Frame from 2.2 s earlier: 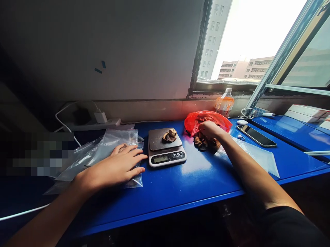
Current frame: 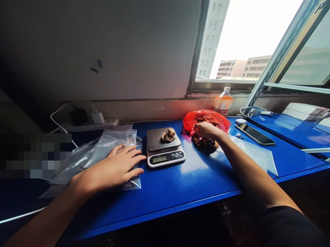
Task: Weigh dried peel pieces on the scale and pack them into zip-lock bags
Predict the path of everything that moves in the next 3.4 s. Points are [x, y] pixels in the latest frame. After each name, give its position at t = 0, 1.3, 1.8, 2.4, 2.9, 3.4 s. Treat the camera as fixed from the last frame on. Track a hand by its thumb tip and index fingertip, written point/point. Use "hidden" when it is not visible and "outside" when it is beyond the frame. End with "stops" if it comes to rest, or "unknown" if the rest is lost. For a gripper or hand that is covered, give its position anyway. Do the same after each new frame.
small dried peel piece: hidden hidden hidden [209, 121] [171, 137] [167, 140]
right hand: [198, 134]/[197, 135] [205, 134]/[204, 131] [211, 131]/[208, 130] [210, 124]/[206, 123] [175, 137]/[171, 140] [172, 143]/[169, 146]

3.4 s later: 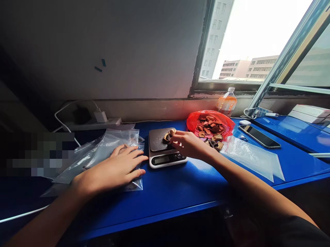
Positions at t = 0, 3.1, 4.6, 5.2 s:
clear zip-lock bag: [255, 157] [255, 155] [169, 194] [161, 209]
left hand: [144, 170]/[148, 162] [145, 156]/[153, 146] [153, 158]/[150, 158] [159, 161]/[160, 160]
right hand: [174, 143]/[171, 146] [256, 116]/[251, 122] [166, 150]/[166, 152] [160, 166]/[163, 165]

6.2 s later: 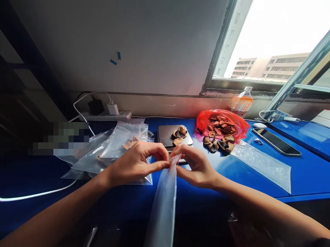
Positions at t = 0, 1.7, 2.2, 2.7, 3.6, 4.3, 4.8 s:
clear zip-lock bag: [164, 204] [157, 171] [133, 148] [128, 150] [141, 154] [137, 146] [138, 147]
bunch of curled dried peel: [179, 132] [179, 132] [179, 132] [179, 132] [178, 135] [174, 109] [138, 158]
left hand: [170, 164]/[168, 167] [161, 150]/[172, 121] [180, 208]/[181, 157] [173, 215]/[190, 155] [153, 164]/[159, 123] [156, 139]/[130, 105] [153, 136]/[128, 107]
right hand: [168, 172]/[174, 166] [201, 163]/[194, 166] [158, 199]/[154, 187] unknown

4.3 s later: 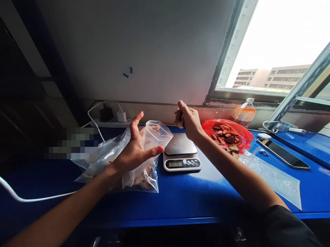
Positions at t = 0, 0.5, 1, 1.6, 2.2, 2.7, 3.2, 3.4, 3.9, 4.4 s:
clear zip-lock bag: [147, 152] [148, 153] [139, 161] [169, 171] [184, 187] [184, 185] [156, 155] [147, 156] [165, 169] [170, 166]
bunch of curled dried peel: [181, 119] [147, 164] [143, 174] [178, 186] [193, 197] [192, 195] [169, 169] [156, 171] [172, 185] [176, 181]
left hand: [165, 147]/[142, 114] [163, 144]/[140, 116] [132, 120]/[154, 119] [161, 137]/[157, 137] [166, 150]/[165, 153] [165, 149]/[165, 152] [141, 133]/[139, 134] [134, 127]/[132, 126] [151, 139]/[149, 140] [152, 140]/[149, 141]
right hand: [178, 100]/[176, 115] [157, 94]/[150, 109] [167, 136]/[164, 129] [178, 136]/[182, 135] [174, 153]/[166, 143] [177, 150]/[168, 143] [202, 129]/[198, 123] [227, 123]/[225, 122] [183, 142]/[185, 147] [188, 140]/[191, 143]

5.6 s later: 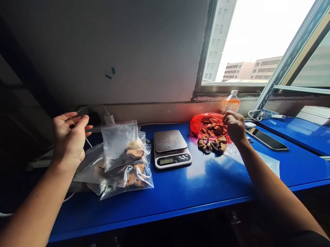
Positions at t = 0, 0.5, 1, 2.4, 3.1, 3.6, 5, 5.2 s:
large curled dried peel piece: [204, 145] [205, 147] [200, 133] [166, 142] [166, 150] [165, 150] [164, 152] [165, 153]
left hand: [90, 120]/[80, 113] [120, 132]/[106, 115] unknown
right hand: [228, 122]/[226, 125] [205, 145]/[199, 146] [199, 134]/[198, 132] [167, 154]/[164, 149] [165, 163]/[163, 162] [161, 163]/[162, 161] [163, 168]/[157, 160] [163, 171]/[155, 161]

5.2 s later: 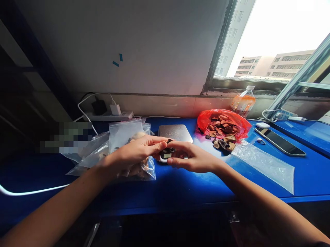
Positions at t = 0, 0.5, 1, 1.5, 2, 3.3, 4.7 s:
large curled dried peel piece: [169, 146] [171, 154] [171, 148] [171, 132] [174, 135] stops
left hand: [174, 146]/[178, 151] [175, 155]/[182, 155] [171, 147]/[180, 150] [177, 135]/[175, 126] [170, 133]/[165, 121] [156, 152]/[158, 146] [157, 155]/[157, 151]
right hand: [166, 164]/[158, 153] [170, 182]/[159, 165] [175, 164]/[159, 161] [206, 121]/[215, 123] [211, 122]/[215, 124] [228, 129]/[224, 128] [210, 126]/[210, 126]

